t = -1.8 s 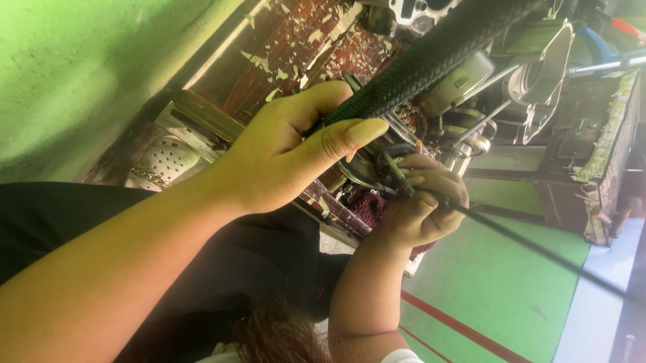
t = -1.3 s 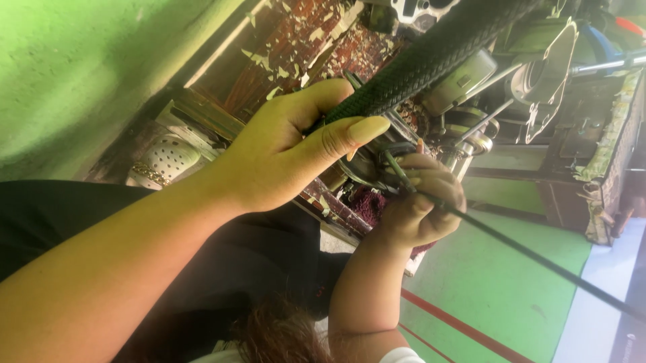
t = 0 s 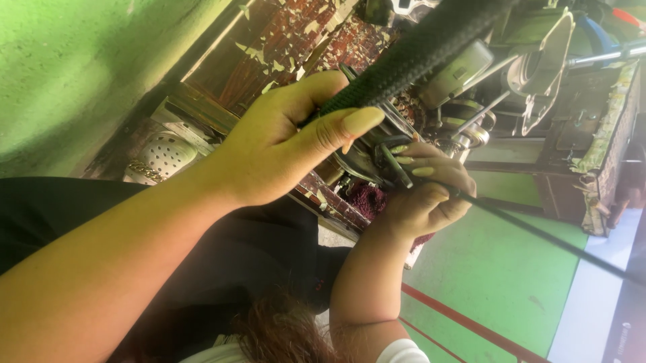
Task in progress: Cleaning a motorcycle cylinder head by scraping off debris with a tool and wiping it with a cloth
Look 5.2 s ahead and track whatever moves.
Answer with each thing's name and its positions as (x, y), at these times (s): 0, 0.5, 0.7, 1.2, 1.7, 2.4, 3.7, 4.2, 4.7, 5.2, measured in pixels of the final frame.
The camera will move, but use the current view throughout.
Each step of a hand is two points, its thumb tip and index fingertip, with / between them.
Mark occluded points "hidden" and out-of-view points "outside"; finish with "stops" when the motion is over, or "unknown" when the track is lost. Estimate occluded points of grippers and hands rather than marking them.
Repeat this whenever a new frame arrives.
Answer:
long thin black scraper: (535, 232) (470, 298) (409, 315) (442, 304) (497, 218) (516, 178) (498, 285) (491, 284) (493, 238) (471, 248)
black braided hose: (409, 58) (376, 66) (379, 75) (383, 69) (388, 73) (416, 35) (359, 49) (346, 55) (334, 61) (322, 67)
finned metal cylinder head: (367, 141) (371, 155) (369, 165) (363, 168) (376, 165) (425, 121) (379, 128) (356, 134) (356, 137) (367, 126)
left hand: (362, 123)/(349, 141) (350, 109)/(336, 134) (352, 122)/(334, 144) (349, 126)/(334, 147) (347, 126)/(333, 144) (370, 144)/(358, 149) (331, 99)/(327, 120) (299, 73)/(288, 126) (303, 96)/(320, 123) (315, 94)/(317, 120)
right hand: (441, 196)/(425, 175) (410, 220)/(416, 208) (377, 200)/(383, 201) (391, 203)/(395, 196) (451, 209)/(453, 200) (458, 199)/(444, 205) (463, 243)/(445, 217) (468, 252)/(451, 230) (521, 279)/(479, 238) (425, 212)/(407, 185)

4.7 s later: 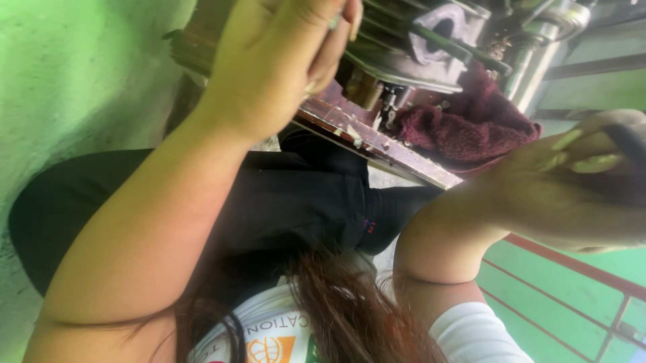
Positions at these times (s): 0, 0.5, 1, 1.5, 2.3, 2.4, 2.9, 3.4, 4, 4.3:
long thin black scraper: (621, 161) (589, 174) (585, 189) (564, 194) (583, 186) (565, 205) (564, 206) (587, 185) (580, 188) (551, 191)
finned metal cylinder head: (409, 35) (423, 16) (427, 4) (421, 5) (419, 1) (420, 1) (418, 3) (417, 1) (414, 5) (408, 2)
left hand: outside/(358, 33) outside/(354, 28) outside/(351, 28) outside/(351, 28) outside/(349, 23) outside/(347, 27) outside/(349, 28) outside/(348, 24) outside/(349, 31) outside/(344, 28)
right hand: outside/(597, 164) (514, 134)/(484, 106) (499, 125)/(473, 100) (486, 124)/(461, 104) (490, 124)/(459, 104) (482, 124)/(460, 105) (472, 120)/(445, 103) (488, 114)/(461, 100) (486, 116)/(456, 104) (463, 109)/(441, 103)

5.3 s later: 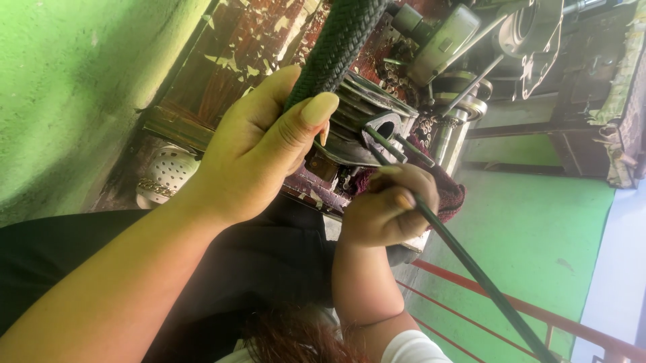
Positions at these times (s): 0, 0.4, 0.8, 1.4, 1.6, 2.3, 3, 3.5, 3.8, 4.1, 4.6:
long thin black scraper: (469, 264) (520, 250) (461, 266) (521, 241) (517, 244) (560, 150) (559, 108) (550, 103) (467, 94) (527, 96) (480, 97)
black braided hose: (336, 50) (338, 52) (327, 52) (332, 44) (331, 43) (335, 36) (336, 28) (339, 26) (334, 34) (335, 38) (332, 44)
finned metal cylinder head: (363, 121) (369, 121) (388, 118) (393, 118) (391, 117) (391, 119) (396, 115) (391, 117) stops
left hand: (318, 107)/(315, 132) (319, 110)/(321, 133) (319, 107)/(325, 125) (322, 110)/(329, 126) (321, 109)/(326, 126) (321, 114)/(325, 130) (327, 119)/(332, 127) stops
right hand: (407, 205)/(391, 174) (450, 192)/(496, 228) (421, 186)/(401, 166) (433, 178)/(429, 157) (478, 218)/(458, 187) (448, 140)/(436, 128) (443, 133)/(433, 138) (442, 125)/(425, 121) (416, 136)/(413, 131) (440, 126)/(430, 124) (420, 136)/(422, 145)

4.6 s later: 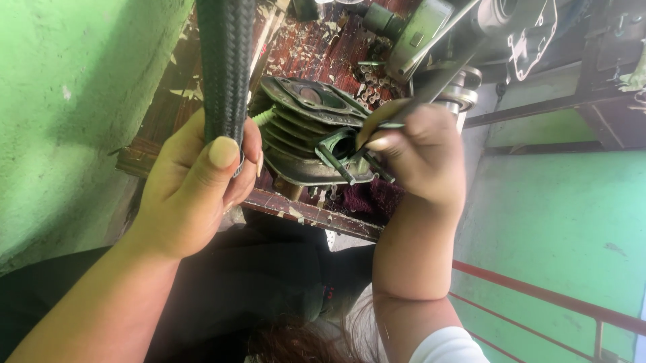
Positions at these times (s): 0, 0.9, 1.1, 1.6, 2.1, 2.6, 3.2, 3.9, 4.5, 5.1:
long thin black scraper: (429, 91) (462, 90) (460, 91) (479, 95) (454, 95) (482, 88) (487, 91) (423, 107) (479, 101) (531, 92)
black braided hose: (226, 74) (229, 75) (227, 77) (227, 76) (225, 72) (221, 71) (220, 71) (218, 75) (218, 75) (210, 45)
left hand: (229, 150)/(254, 157) (231, 153)/(256, 159) (229, 153)/(254, 157) (229, 153)/(254, 157) (228, 151)/(254, 155) (226, 147)/(252, 153) (226, 148)/(251, 153) (226, 146)/(252, 151) (227, 146)/(253, 152) (218, 142)/(246, 148)
right hand: (372, 142)/(379, 150) (383, 140)/(373, 137) (381, 146)/(371, 145) (393, 134)/(377, 129) (376, 146)/(365, 143) (394, 124)/(382, 117) (403, 119)/(390, 109) (374, 148)/(372, 154) (365, 142)/(359, 135) (470, 101)/(454, 86)

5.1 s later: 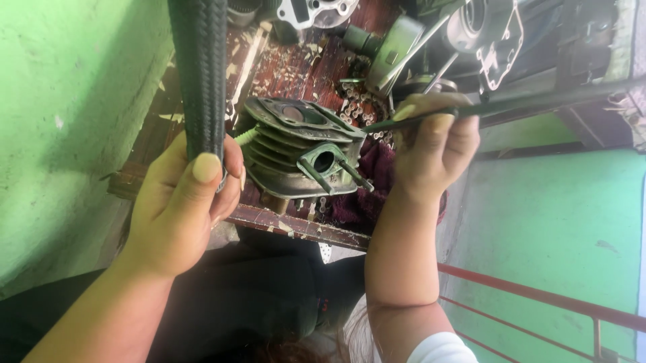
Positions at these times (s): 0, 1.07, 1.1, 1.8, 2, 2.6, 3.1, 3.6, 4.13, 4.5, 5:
long thin black scraper: (495, 107) (452, 243) (469, 236) (388, 261) (407, 258) (387, 257) (379, 255) (398, 256) (390, 254) (374, 248) (377, 244)
black braided hose: (202, 81) (172, 72) (173, 73) (179, 83) (184, 80) (178, 81) (181, 75) (180, 83) (173, 78) (161, 77) (151, 78)
finned metal cylinder head: (298, 147) (275, 145) (273, 145) (267, 147) (267, 146) (265, 145) (267, 145) (272, 146) (281, 147) (281, 142) (281, 141)
left hand: (210, 166)/(237, 169) (187, 143)/(226, 159) (186, 144)/(224, 159) (182, 143)/(224, 162) (191, 141)/(223, 163) (183, 142)/(221, 160) (187, 141)/(224, 162) (185, 140)/(226, 160) (183, 140)/(226, 155) (175, 139)/(222, 156) (168, 138)/(216, 152)
right hand: (442, 117)/(427, 103) (368, 186)/(361, 167) (367, 189)/(360, 168) (338, 185)/(345, 170) (342, 186)/(350, 169) (337, 179)/(345, 166) (345, 161)/(349, 158) (344, 160)/(351, 151) (338, 164)/(348, 153) (330, 154)/(341, 147) (327, 154)/(342, 145)

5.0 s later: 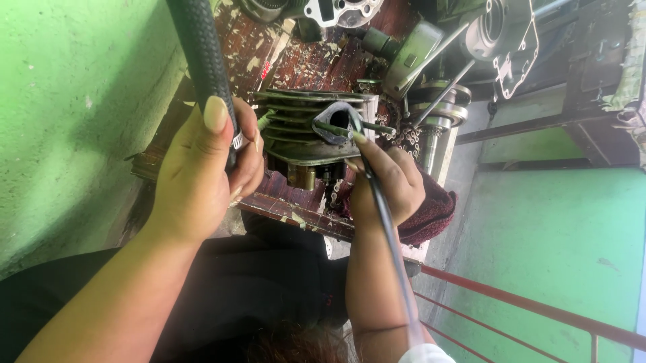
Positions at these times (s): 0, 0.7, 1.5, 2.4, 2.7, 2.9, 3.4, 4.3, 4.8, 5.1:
long thin black scraper: (392, 237) (377, 250) (464, 248) (369, 253) (369, 253) (370, 249) (389, 255) (503, 106) (461, 76) (429, 66)
black braided hose: (203, 58) (210, 62) (212, 61) (213, 59) (210, 62) (209, 58) (202, 63) (254, 69) stops
finned metal cylinder head: (314, 127) (317, 129) (322, 129) (318, 131) (318, 131) (319, 132) (315, 130) (325, 138) stops
left hand: (214, 115)/(251, 135) (218, 120)/(254, 139) (222, 119)/(257, 138) (223, 121)/(259, 139) (218, 121)/(256, 141) (221, 121)/(257, 140) (214, 122)/(251, 140) (252, 153)/(271, 157) stops
right hand: (348, 148)/(364, 140) (337, 166)/(351, 157) (414, 180)/(405, 160) (339, 165)/(350, 166) (339, 166)/(349, 161) (338, 167)/(349, 159) (340, 159)/(353, 155) (428, 139)/(405, 135) (376, 145)/(367, 150) (369, 146)/(369, 145)

